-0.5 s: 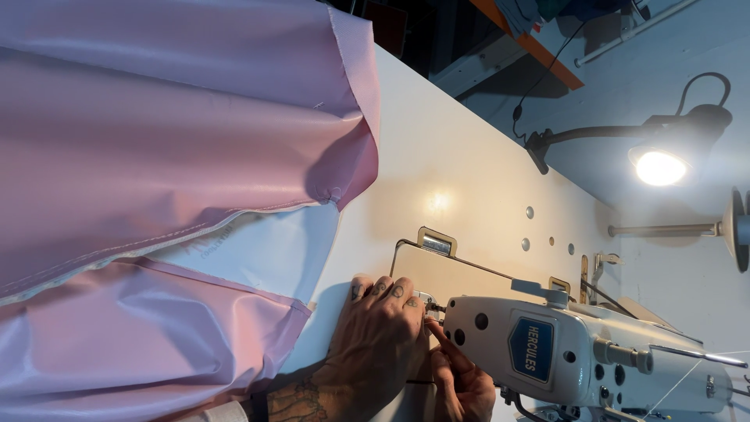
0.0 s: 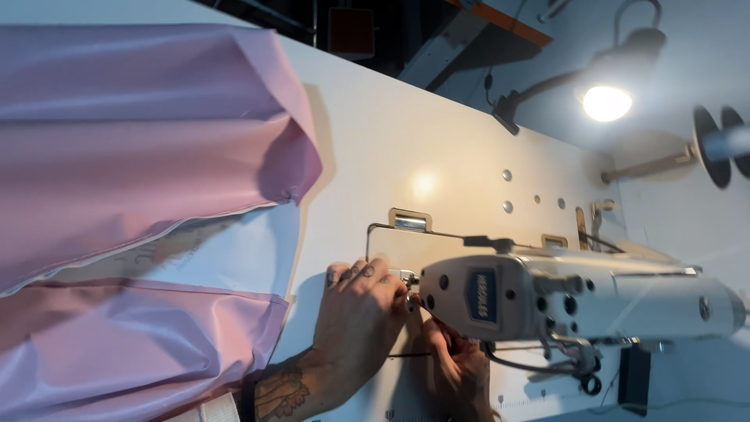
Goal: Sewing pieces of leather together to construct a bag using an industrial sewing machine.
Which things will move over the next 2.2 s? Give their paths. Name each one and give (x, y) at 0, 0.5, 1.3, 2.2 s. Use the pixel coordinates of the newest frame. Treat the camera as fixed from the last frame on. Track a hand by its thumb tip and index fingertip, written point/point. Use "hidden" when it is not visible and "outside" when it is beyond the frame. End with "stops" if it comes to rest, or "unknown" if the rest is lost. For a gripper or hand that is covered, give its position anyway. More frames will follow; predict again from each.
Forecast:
white sewing thread: (412, 300) (420, 307) outside outside
left hand: (404, 306)/(399, 302) (423, 301)/(414, 302) outside outside
right hand: (434, 328)/(435, 313) (437, 322)/(438, 322) outside outside

